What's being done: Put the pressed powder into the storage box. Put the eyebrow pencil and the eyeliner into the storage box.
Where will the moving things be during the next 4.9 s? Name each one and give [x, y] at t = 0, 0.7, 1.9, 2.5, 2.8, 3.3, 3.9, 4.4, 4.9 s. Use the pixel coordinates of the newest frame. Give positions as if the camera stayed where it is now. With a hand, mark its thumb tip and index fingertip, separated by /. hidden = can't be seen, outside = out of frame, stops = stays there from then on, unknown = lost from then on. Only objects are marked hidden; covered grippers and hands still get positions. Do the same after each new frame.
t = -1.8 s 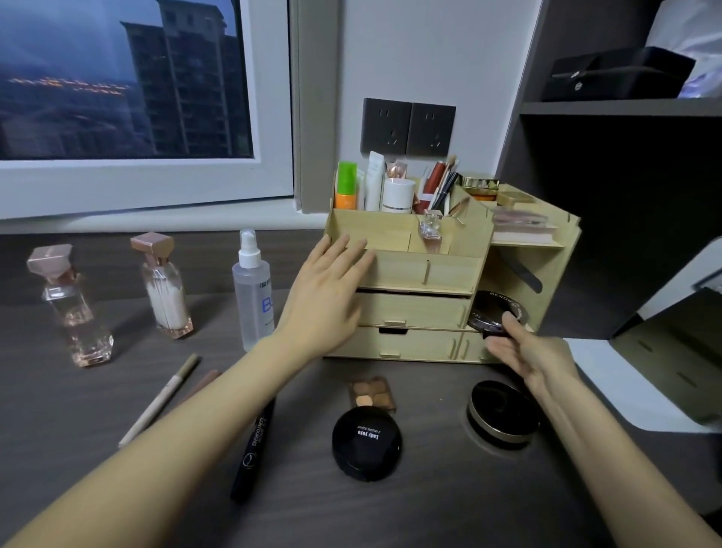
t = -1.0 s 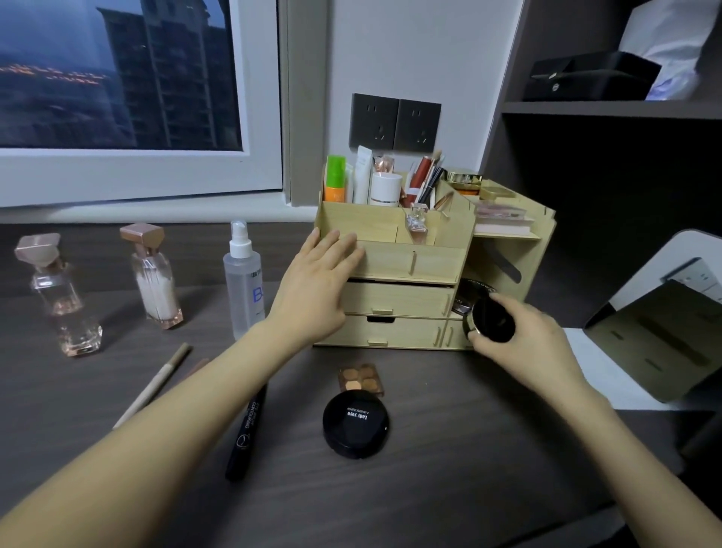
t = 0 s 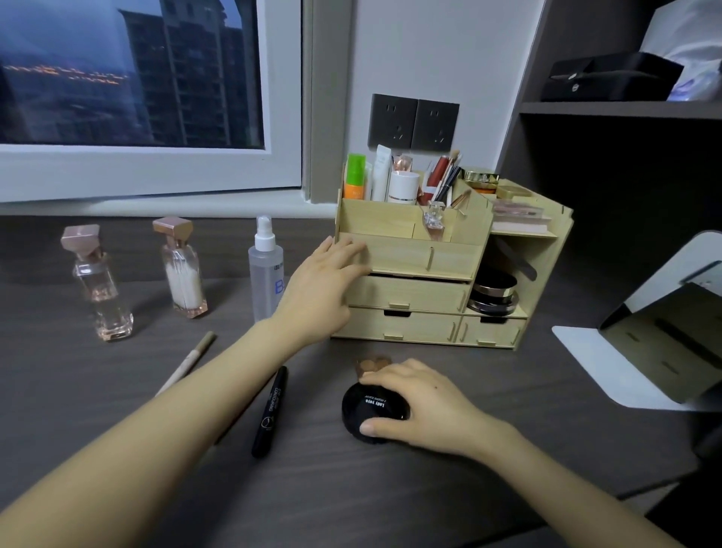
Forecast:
black compact with white lettering: [375, 411] [500, 278] [497, 268] stops
small square eyeshadow palette: [373, 365] [373, 365] [358, 380] [341, 310] [453, 226] [507, 201] stops
black eyeliner pen: [270, 411] [270, 411] [270, 411] [270, 411] [270, 411] [270, 411] [270, 411] [298, 410] [346, 312]
pale pink eyebrow pencil: [186, 363] [186, 363] [186, 363] [186, 363] [186, 363] [186, 363] [186, 363] [180, 371] [202, 317]
left hand: [334, 293]/[367, 261] [312, 294]/[340, 282] [189, 321]/[219, 314] [203, 303]/[218, 300] [307, 241]/[320, 232] [335, 232]/[347, 220] [267, 278]/[279, 275] [196, 337]/[179, 343] [203, 314]/[204, 322]
right hand: [360, 427]/[355, 376] [485, 282]/[506, 257] [337, 388]/[340, 357] [363, 274]/[315, 296] [454, 219]/[441, 204] [517, 213]/[498, 193] [402, 259]/[384, 250] [284, 384]/[294, 358] [350, 286]/[353, 249]

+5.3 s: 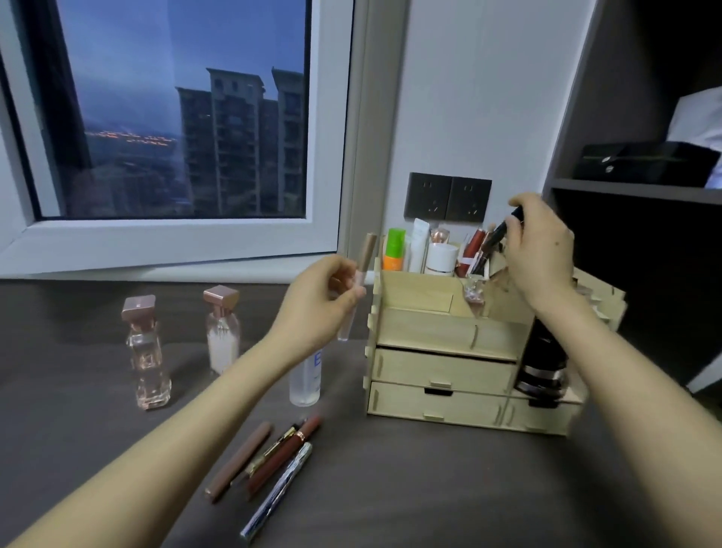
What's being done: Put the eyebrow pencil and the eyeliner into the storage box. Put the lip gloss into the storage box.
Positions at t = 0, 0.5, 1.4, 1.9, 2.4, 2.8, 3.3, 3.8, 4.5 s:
black eyeliner pen: [500, 233] hidden hidden [493, 260] stops
pale pink eyebrow pencil: [357, 287] [404, 248] [470, 256] hidden hidden hidden hidden hidden hidden
brown lip gloss tube: [238, 461] [238, 461] [238, 461] [238, 461] [241, 458] [234, 439] [311, 304] [360, 280] [385, 278]
red lip gloss tube: [283, 455] [283, 455] [283, 455] [283, 455] [282, 457] [286, 447] [492, 235] [475, 252] hidden
left hand: [364, 285]/[363, 275] [414, 251]/[411, 241] [386, 259]/[397, 257] [315, 304]/[327, 305] [270, 423]/[252, 424] [263, 402]/[244, 430] [321, 290]/[325, 271] [370, 268]/[374, 250] [397, 265]/[389, 243]
right hand: [512, 212]/[513, 197] [473, 242]/[470, 247] [469, 239]/[473, 248] [362, 340]/[357, 344] [318, 426]/[303, 411] [325, 415]/[326, 417] [529, 229]/[520, 225] [499, 235]/[490, 231] [462, 226]/[460, 208]

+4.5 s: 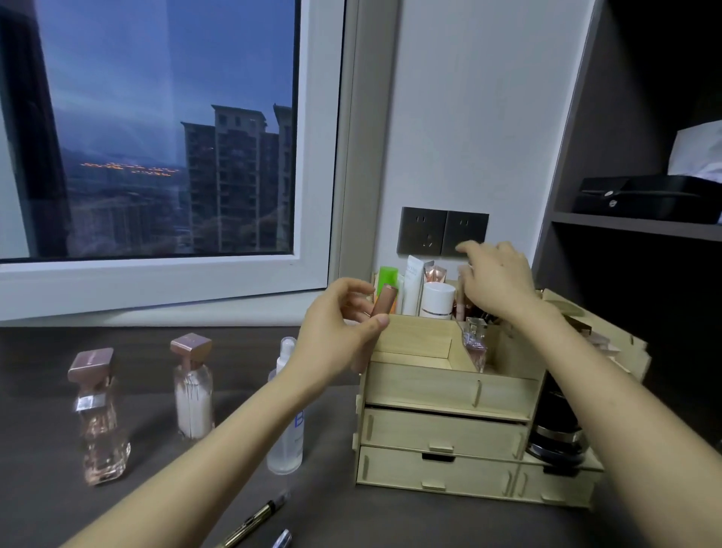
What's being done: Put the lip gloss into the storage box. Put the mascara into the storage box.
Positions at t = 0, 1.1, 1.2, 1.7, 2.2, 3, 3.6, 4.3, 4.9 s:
brown lip gloss tube: [375, 324] [460, 298] stops
silver mascara tube: [282, 539] [282, 539] [282, 539] [282, 539] [282, 539] [349, 438] [491, 296] hidden hidden
slim gold mascara tube: [252, 523] [252, 523] [252, 523] [252, 523] [252, 523] [285, 466] [410, 290] [452, 262] [486, 277]
left hand: [386, 312]/[376, 288] [376, 342]/[401, 326] [376, 342]/[401, 327] [380, 342]/[390, 323] [260, 444]/[271, 436] [258, 491]/[256, 495] [398, 321]/[401, 314] [458, 280]/[452, 276] [428, 300]/[436, 291]
right hand: [459, 265]/[456, 244] [488, 271]/[485, 277] [488, 273]/[480, 278] [473, 296]/[476, 272] [413, 303]/[405, 296] [370, 450]/[364, 439] [502, 271]/[504, 275] [468, 214]/[456, 239] [491, 248]/[489, 241]

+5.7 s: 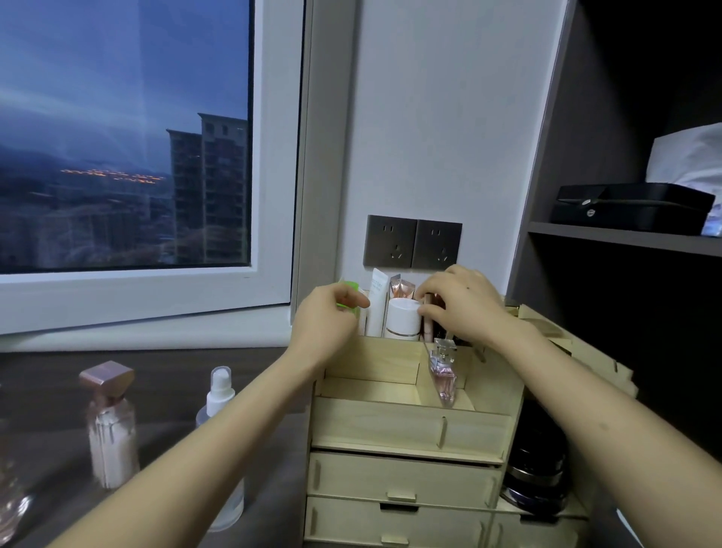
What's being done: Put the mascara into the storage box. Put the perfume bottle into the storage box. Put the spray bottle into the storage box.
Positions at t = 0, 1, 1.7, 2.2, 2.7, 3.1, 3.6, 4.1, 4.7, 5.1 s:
clear perfume bottle with pink cap: [9, 486] outside [14, 458] [27, 368] [114, 321] [158, 322] [274, 283] [410, 293] [378, 330] [376, 332]
milky white perfume bottle with pink cap: [112, 427] [112, 427] [84, 450] [346, 275] [359, 322] [347, 325] stops
left hand: [335, 311]/[369, 303] outside [15, 463]/outside [20, 373]/[1, 384] [110, 326]/[95, 325] [160, 325]/[145, 325] [288, 280]/[264, 293] [425, 290]/[407, 301] [302, 354]/[323, 321] [303, 360]/[335, 331]
right hand: [417, 297]/[414, 295] [86, 484]/[125, 430] [68, 453]/[112, 431] [323, 275]/[367, 264] [340, 313]/[376, 312] [328, 313]/[363, 316] [236, 365]/[283, 307] [365, 331]/[396, 312] [359, 361]/[378, 368] [365, 382]/[378, 369]

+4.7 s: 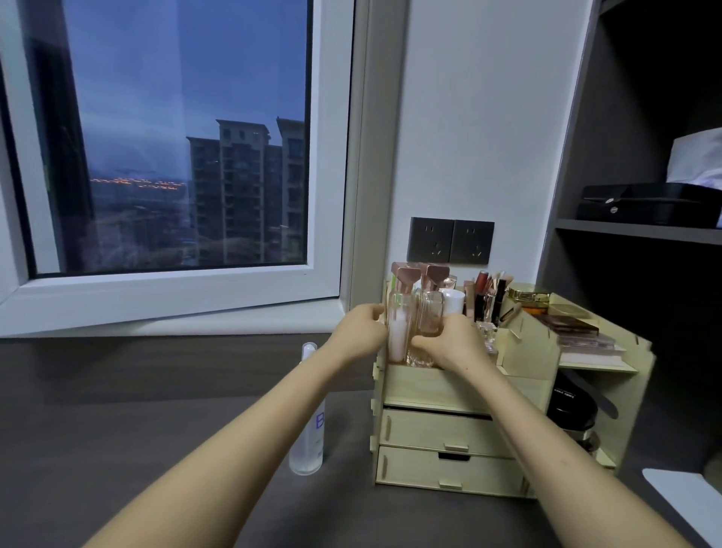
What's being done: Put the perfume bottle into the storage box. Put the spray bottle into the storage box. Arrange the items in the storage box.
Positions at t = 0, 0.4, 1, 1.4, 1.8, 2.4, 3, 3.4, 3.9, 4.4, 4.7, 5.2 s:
frosted spray bottle with white nozzle: [308, 418] [308, 418] [308, 411] [371, 340] [491, 284] [457, 311] stops
left hand: [374, 332]/[385, 307] [374, 337]/[395, 315] [332, 407]/[317, 385] [413, 326]/[391, 309] [387, 319]/[388, 334] [391, 341]/[392, 342] [393, 345]/[402, 350] [388, 341]/[394, 338] [380, 353]/[388, 336] [375, 261]/[385, 252] [409, 225]/[420, 229] [429, 224]/[440, 228]
right hand: [415, 340]/[432, 345] [420, 358]/[431, 347] [362, 389]/[354, 362] [349, 366]/[371, 346] [461, 297]/[490, 296] [439, 332]/[463, 321] [472, 334]/[475, 319] [515, 270]/[506, 265] [471, 261]/[464, 261] [474, 273]/[471, 274] [467, 262]/[459, 269] [459, 280]/[466, 286]

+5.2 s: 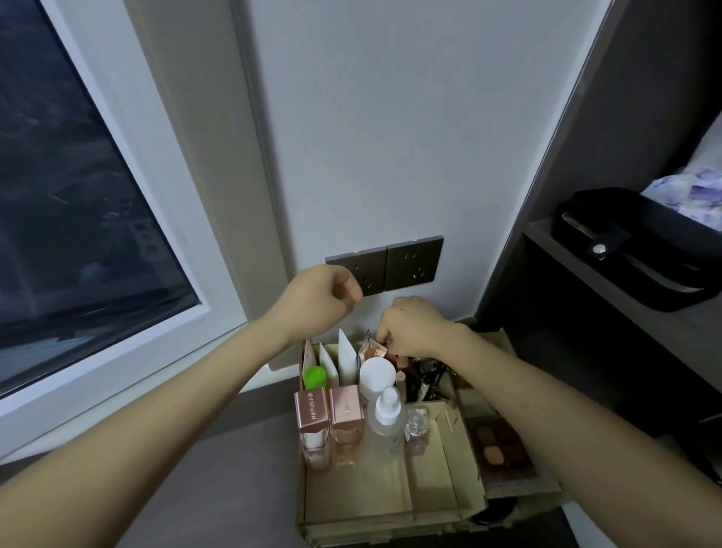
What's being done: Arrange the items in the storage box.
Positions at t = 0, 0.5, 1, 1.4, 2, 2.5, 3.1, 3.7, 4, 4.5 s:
left hand: [346, 298]/[362, 300] [390, 315]/[395, 309] [411, 384]/[410, 353] [411, 353]/[400, 337] [415, 395]/[412, 366] [410, 359]/[407, 344] [411, 369]/[404, 342] [411, 357]/[404, 343] stops
right hand: [392, 339]/[399, 356] [394, 337]/[397, 340] [418, 326]/[416, 337] [432, 413]/[427, 384] [425, 316]/[432, 325] [429, 342]/[434, 338] [419, 360]/[421, 355] [446, 340]/[436, 350] [421, 339]/[425, 339] [417, 377]/[432, 373]

